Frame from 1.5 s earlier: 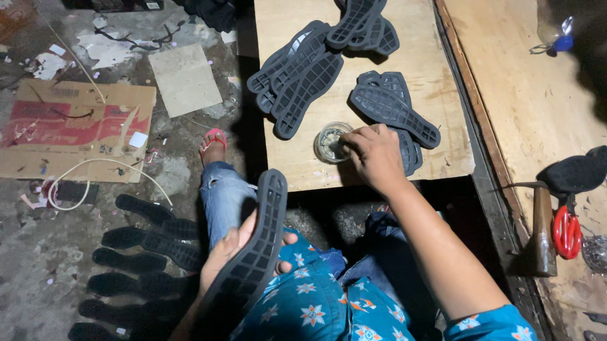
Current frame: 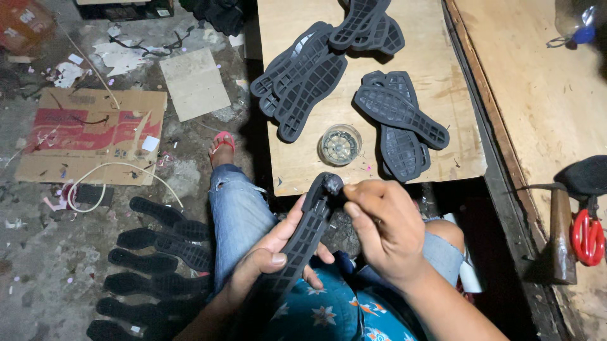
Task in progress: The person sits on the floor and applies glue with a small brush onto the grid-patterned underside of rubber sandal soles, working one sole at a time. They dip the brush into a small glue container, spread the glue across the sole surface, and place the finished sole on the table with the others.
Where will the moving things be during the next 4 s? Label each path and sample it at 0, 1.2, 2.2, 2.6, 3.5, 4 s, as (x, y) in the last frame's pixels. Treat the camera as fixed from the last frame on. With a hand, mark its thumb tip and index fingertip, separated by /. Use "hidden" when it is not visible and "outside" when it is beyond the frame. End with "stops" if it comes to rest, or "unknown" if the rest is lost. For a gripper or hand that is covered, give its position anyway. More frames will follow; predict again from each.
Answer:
black rubber sandal sole: (294, 251) (290, 225) (323, 187) (325, 188) (333, 197) (332, 202)
small glue brush: (340, 189) (341, 212) (326, 245) (331, 237) (309, 254) (326, 220)
left hand: (281, 256)/(309, 198) (258, 211)/(310, 183) (287, 179)/(330, 138) (299, 175)/(334, 143) (318, 185)/(340, 157) (290, 192)/(344, 163)
right hand: (352, 202)/(354, 189) (357, 229)/(353, 215) (345, 250)/(343, 237) (339, 256)/(335, 243) (329, 267)/(322, 251) (334, 235)/(336, 222)

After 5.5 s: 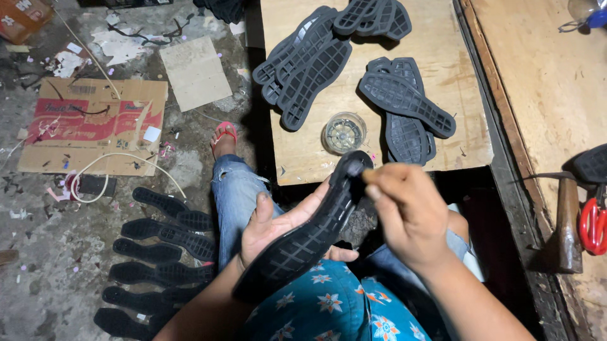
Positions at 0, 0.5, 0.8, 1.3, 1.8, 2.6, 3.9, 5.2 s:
black rubber sandal sole: (308, 232) (305, 230) (318, 211) (321, 188) (316, 179) (311, 161) (347, 173) hidden
small glue brush: (361, 171) (334, 220) (318, 240) (331, 213) (311, 249) (315, 249) (352, 217) hidden
left hand: (258, 192)/(343, 181) (265, 207)/(337, 180) (284, 174)/(337, 163) (271, 146)/(330, 130) (261, 141)/(319, 123) (259, 127)/(304, 105) (347, 201)/(368, 157) (574, 108)/outside
right hand: (363, 201)/(362, 189) (357, 220)/(357, 210) (339, 235)/(336, 227) (337, 245)/(334, 238) (332, 255)/(328, 245) (331, 268)/(328, 251) (356, 208)/(351, 214) (344, 204)/(335, 207)

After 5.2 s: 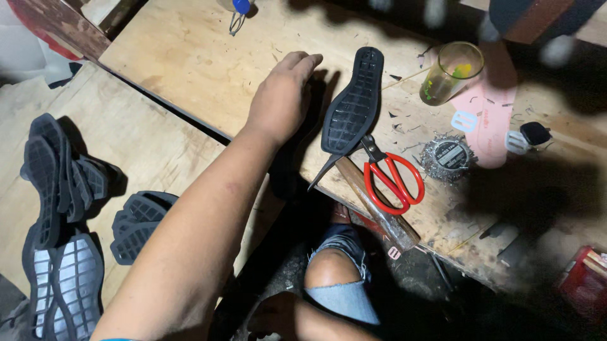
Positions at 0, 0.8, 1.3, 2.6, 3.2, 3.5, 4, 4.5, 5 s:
black rubber sandal sole: hidden (289, 118) (319, 94) (329, 103) stops
black rubber sandal sole: (140, 239) (140, 239) (140, 239) (119, 224) outside outside outside outside outside
small glue brush: hidden hidden hidden (269, 302) (243, 304) (256, 317) (270, 319) (267, 324) (269, 324)
left hand: (300, 87)/(320, 57) (292, 180)/(253, 140) (311, 151)/(280, 111) (130, 274)/(100, 256) outside outside outside outside outside
right hand: (252, 324)/(252, 329) (255, 324)/(247, 327) (257, 322)/(252, 326) (264, 301)/(258, 299) (249, 298)/(243, 294) (259, 310)/(254, 306) (271, 313)/(267, 310) (271, 319)/(267, 316) (271, 318)/(269, 314)

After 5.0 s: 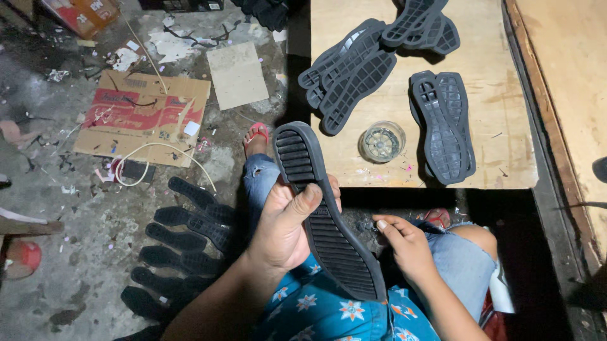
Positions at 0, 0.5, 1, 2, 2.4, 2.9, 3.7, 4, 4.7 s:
black rubber sandal sole: (322, 216) (312, 212) (331, 236) (326, 200) (352, 205) (340, 201) (289, 211) (284, 245) (300, 226)
small glue brush: (372, 225) (371, 226) (371, 226) hidden hidden hidden (376, 215) (392, 152) (390, 155)
left hand: (313, 190)/(326, 184) (300, 189)/(318, 180) (333, 207)/(333, 179) (320, 193)/(321, 173) (307, 198)/(295, 181) (310, 202)/(300, 187) (275, 180)/(289, 156) (286, 203)/(320, 202) (276, 213)/(317, 174)
right hand: (382, 225)/(375, 221) (382, 225)/(376, 221) (378, 224)/(372, 219) (378, 226)/(370, 222) (376, 225)/(372, 228) (375, 225)/(369, 229) (383, 215)/(379, 208) (401, 158)/(401, 150) (413, 161)/(404, 152)

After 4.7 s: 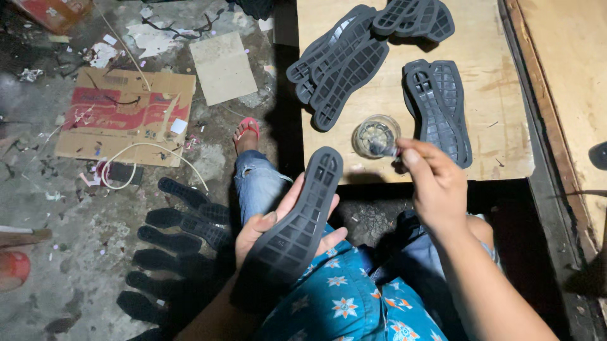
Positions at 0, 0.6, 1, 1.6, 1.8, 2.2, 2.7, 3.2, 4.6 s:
black rubber sandal sole: (296, 227) (319, 245) (318, 248) (311, 244) (309, 243) (315, 235) (323, 224) (297, 216) (313, 198)
small glue brush: (385, 150) (354, 210) (376, 186) (389, 191) (368, 209) (351, 232) (366, 194) (380, 138) (354, 202)
left hand: (270, 219)/(311, 174) (293, 249)/(343, 186) (294, 256)/(345, 193) (278, 250)/(329, 191) (276, 248)/(331, 186) (284, 230)/(339, 181) (289, 206)/(335, 179) (258, 210)/(300, 175) (283, 197)/(322, 145)
right hand: (409, 156)/(399, 147) (374, 224)/(371, 207) (390, 205)/(391, 190) (409, 205)/(405, 192) (391, 218)/(389, 205) (362, 242)/(362, 226) (381, 206)/(379, 197) (382, 137)/(387, 133) (375, 203)/(366, 195)

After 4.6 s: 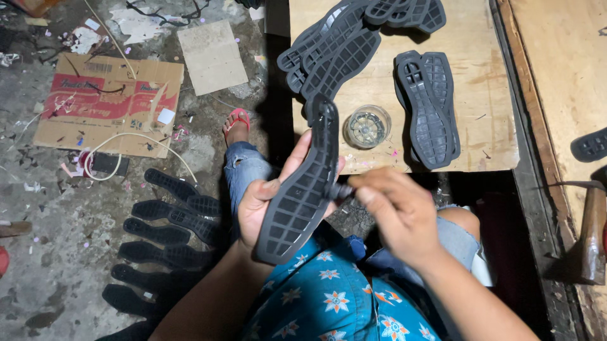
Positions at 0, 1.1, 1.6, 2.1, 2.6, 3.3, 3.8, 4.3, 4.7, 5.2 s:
black rubber sandal sole: (303, 188) (327, 156) (330, 167) (349, 180) (342, 184) (342, 170) (325, 168) (321, 164) (305, 150) (297, 149)
small glue brush: (345, 191) (321, 229) (323, 232) (319, 232) (347, 183) (312, 224) (313, 231) (310, 232) (317, 224) (318, 263)
left hand: (273, 186)/(313, 134) (297, 149)/(328, 102) (304, 149)/(336, 112) (331, 167)/(362, 137) (318, 156)/(357, 138) (285, 146)/(352, 133) (274, 138)/(324, 122) (265, 134)/(322, 111) (244, 130)/(303, 97) (227, 145)/(290, 104)
right hand: (365, 192)/(357, 184) (340, 242)/(337, 229) (341, 251)/(337, 238) (335, 241)/(333, 228) (363, 203)/(361, 188) (337, 247)/(320, 230) (334, 277)/(321, 251) (336, 277)/(319, 253) (338, 262)/(326, 242) (345, 291)/(335, 281)

